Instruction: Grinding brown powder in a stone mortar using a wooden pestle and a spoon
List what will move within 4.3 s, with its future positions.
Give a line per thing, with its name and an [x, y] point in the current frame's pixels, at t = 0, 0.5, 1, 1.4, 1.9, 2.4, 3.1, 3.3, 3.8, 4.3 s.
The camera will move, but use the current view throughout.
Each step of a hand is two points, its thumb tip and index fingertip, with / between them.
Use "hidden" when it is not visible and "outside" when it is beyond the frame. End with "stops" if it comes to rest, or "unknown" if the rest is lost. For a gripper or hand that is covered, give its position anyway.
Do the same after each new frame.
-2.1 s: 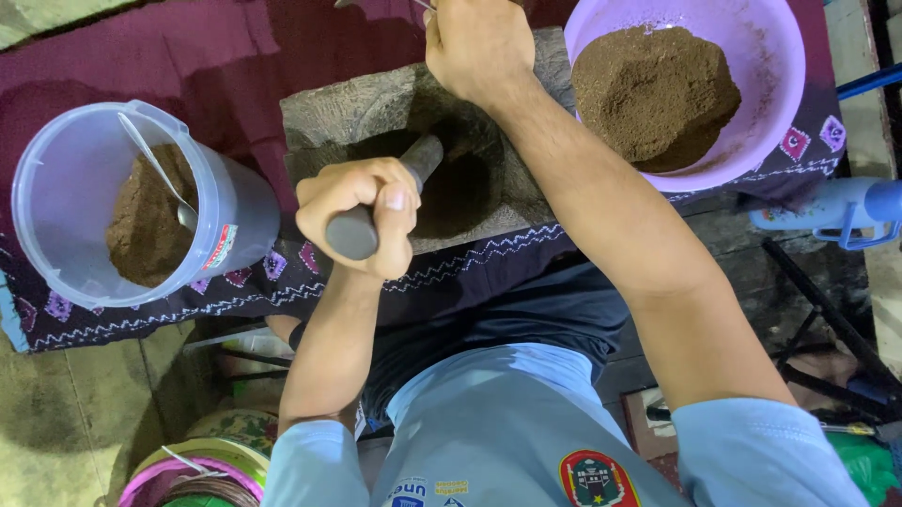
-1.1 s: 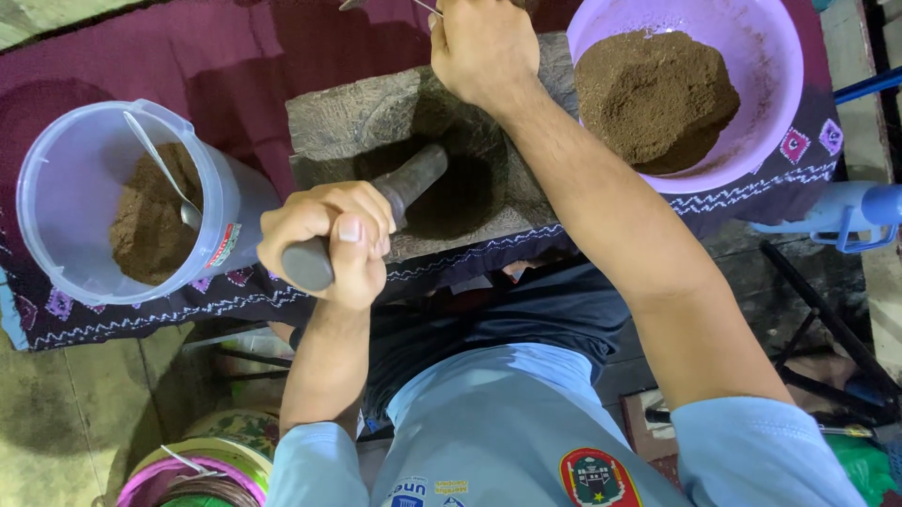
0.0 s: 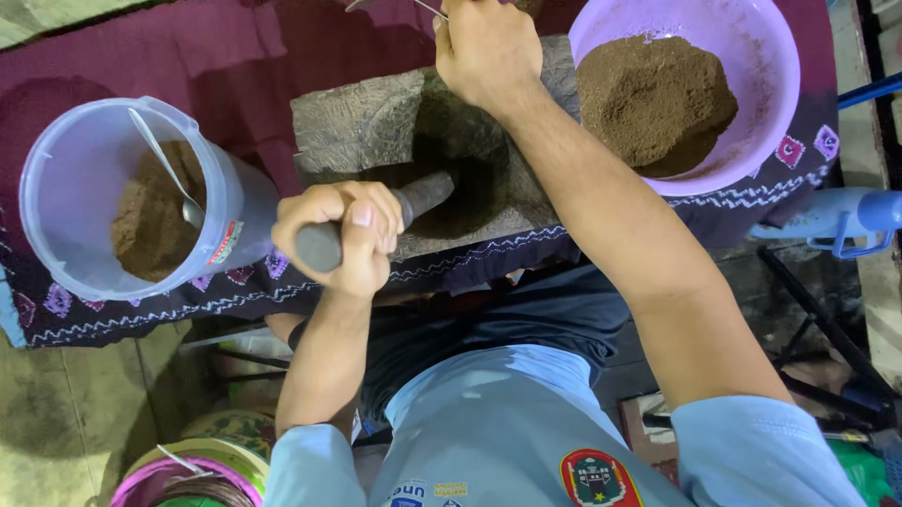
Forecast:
dark wooden pestle: [399, 207] [410, 192] [407, 189] [396, 205] [405, 197] [418, 193] [410, 202] [387, 220] [402, 199] [403, 190]
left hand: [371, 203]/[358, 237] [396, 163]/[374, 217] [420, 159]/[389, 206] [379, 196]/[352, 257] [397, 168]/[372, 219] [423, 179]/[393, 219] [407, 196]/[386, 240] [367, 227]/[354, 266] [401, 205]/[378, 249] [398, 180]/[376, 228]

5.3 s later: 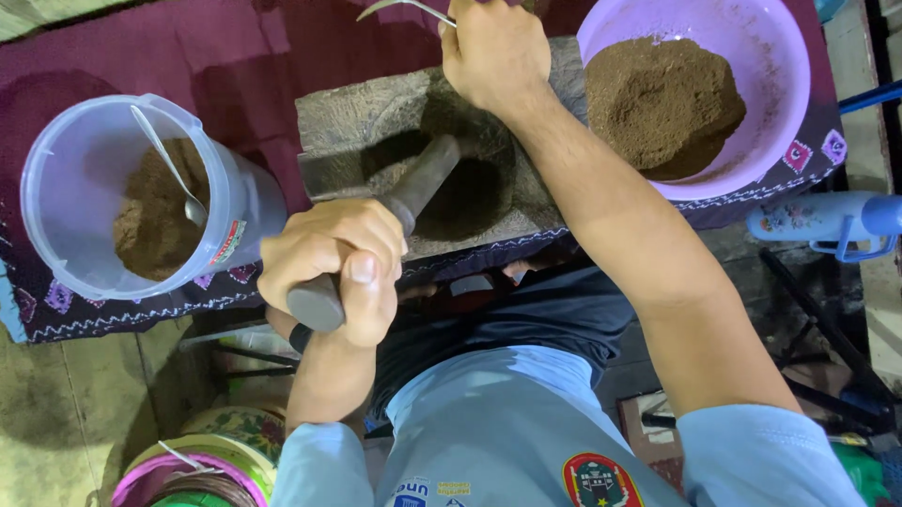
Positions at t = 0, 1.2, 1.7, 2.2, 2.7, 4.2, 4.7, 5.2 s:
dark wooden pestle: [395, 211] [404, 212] [410, 210] [427, 204] [422, 199] [431, 198] [443, 191] [451, 180]
left hand: [376, 241]/[366, 283] [387, 234]/[363, 273] [395, 218]/[378, 256] [429, 208]/[404, 246] [429, 188]/[395, 229] [429, 187]/[408, 247] [451, 192]/[431, 244] [464, 173]/[422, 227]

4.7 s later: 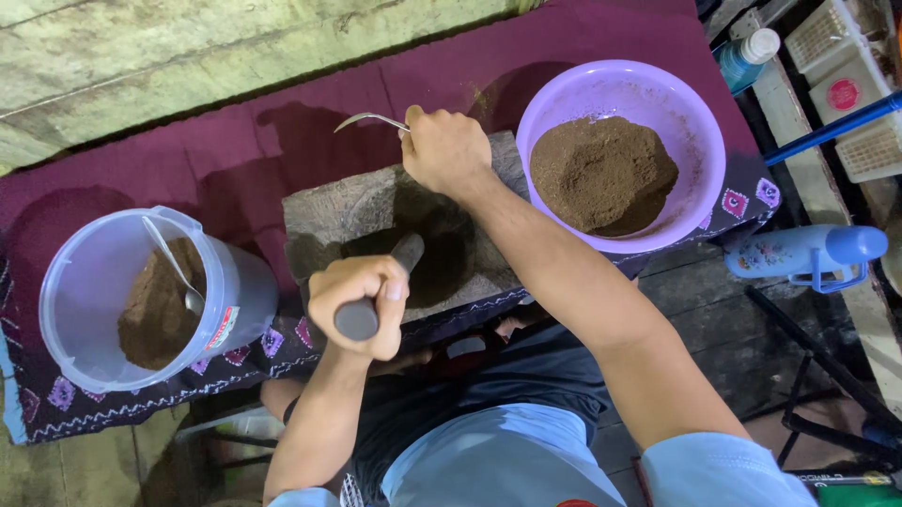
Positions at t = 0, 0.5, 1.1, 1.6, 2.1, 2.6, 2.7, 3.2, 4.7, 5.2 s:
dark wooden pestle: [393, 270] [399, 260] [376, 266] [317, 283] [340, 286] [361, 269] [353, 277] [362, 270] [359, 262] [345, 277]
left hand: [399, 270]/[387, 315] [408, 254]/[379, 301] [381, 256]/[369, 302] [303, 306]/[290, 346] [334, 285]/[319, 321] [365, 262]/[345, 302] [353, 269]/[331, 310] [364, 268]/[344, 304] [352, 275]/[359, 307] [334, 291]/[324, 327]

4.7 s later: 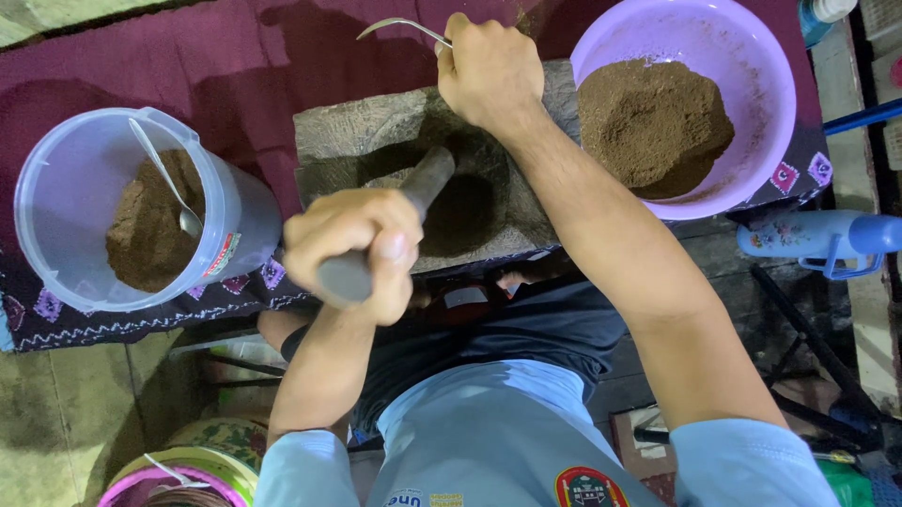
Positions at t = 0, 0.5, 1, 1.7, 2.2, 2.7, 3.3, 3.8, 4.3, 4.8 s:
dark wooden pestle: [407, 201] [392, 219] [400, 224] [390, 241] [409, 232] [406, 217] [407, 213] [376, 244] [368, 213] [349, 232]
left hand: [404, 217]/[399, 254] [382, 235]/[360, 275] [390, 227]/[367, 270] [369, 258]/[356, 295] [403, 215]/[384, 262] [402, 191]/[376, 241] [404, 192]/[386, 238] [379, 246]/[360, 284] [366, 230]/[331, 269] [293, 234]/[283, 249]

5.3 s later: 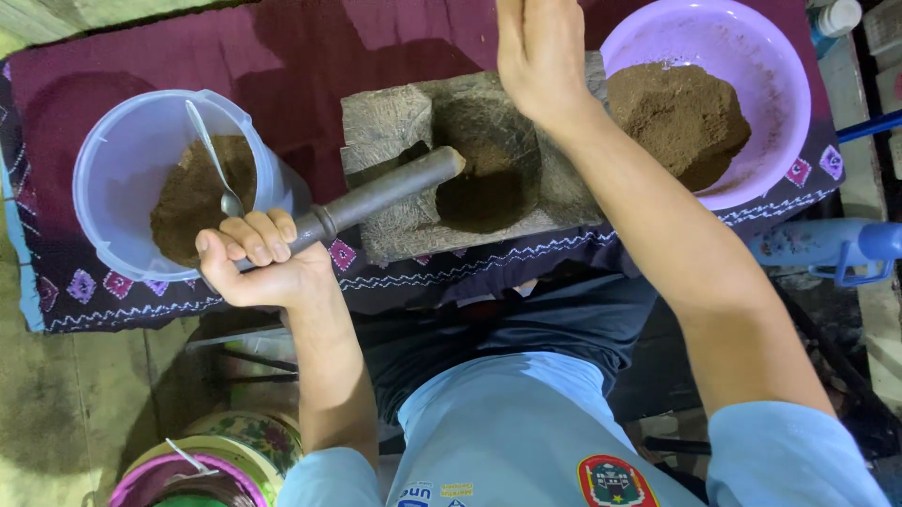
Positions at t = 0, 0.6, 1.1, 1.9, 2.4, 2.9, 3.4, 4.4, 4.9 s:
metal spoon: [497, 65] [519, 130] [492, 160] [489, 172] [506, 138] [519, 123] [494, 146] [496, 134] [489, 168]
right hand: outside/[509, 17] [521, 127]/[515, 121] [500, 157]/[504, 164] [496, 164]/[511, 172] [508, 145]/[516, 155] [518, 125]/[528, 132] [508, 142]/[509, 147] [494, 141]/[509, 152] [495, 159]/[508, 170]

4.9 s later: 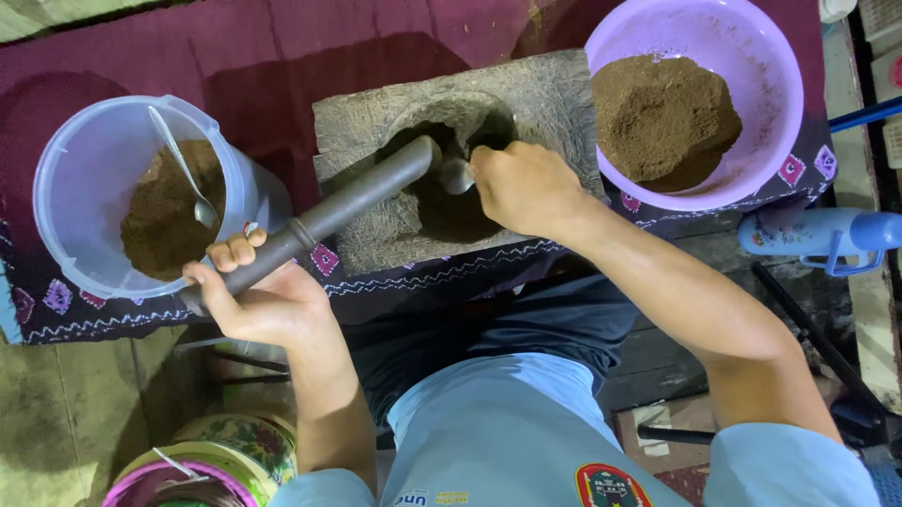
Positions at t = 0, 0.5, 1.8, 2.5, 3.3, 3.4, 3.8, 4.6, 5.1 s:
dark wooden pestle: [316, 225] [312, 221] [308, 225] [302, 217] stops
metal spoon: [474, 176] [488, 129] [471, 151] [493, 133] [457, 141] [454, 158] [452, 161] [455, 163] [457, 141]
left hand: [193, 269]/[208, 272] [215, 264]/[193, 268] [220, 269]/[199, 278] [216, 270]/[188, 265] [208, 267]/[192, 266] [207, 263]/[199, 264] [216, 267]/[191, 268] stops
right hand: [479, 166]/[494, 177] [473, 149]/[489, 166] [481, 152]/[485, 155] [509, 149]/[509, 144] [487, 148]/[494, 155] [479, 153]/[485, 162] [489, 153]/[497, 171] [483, 154]/[479, 151] [481, 141]/[490, 146]

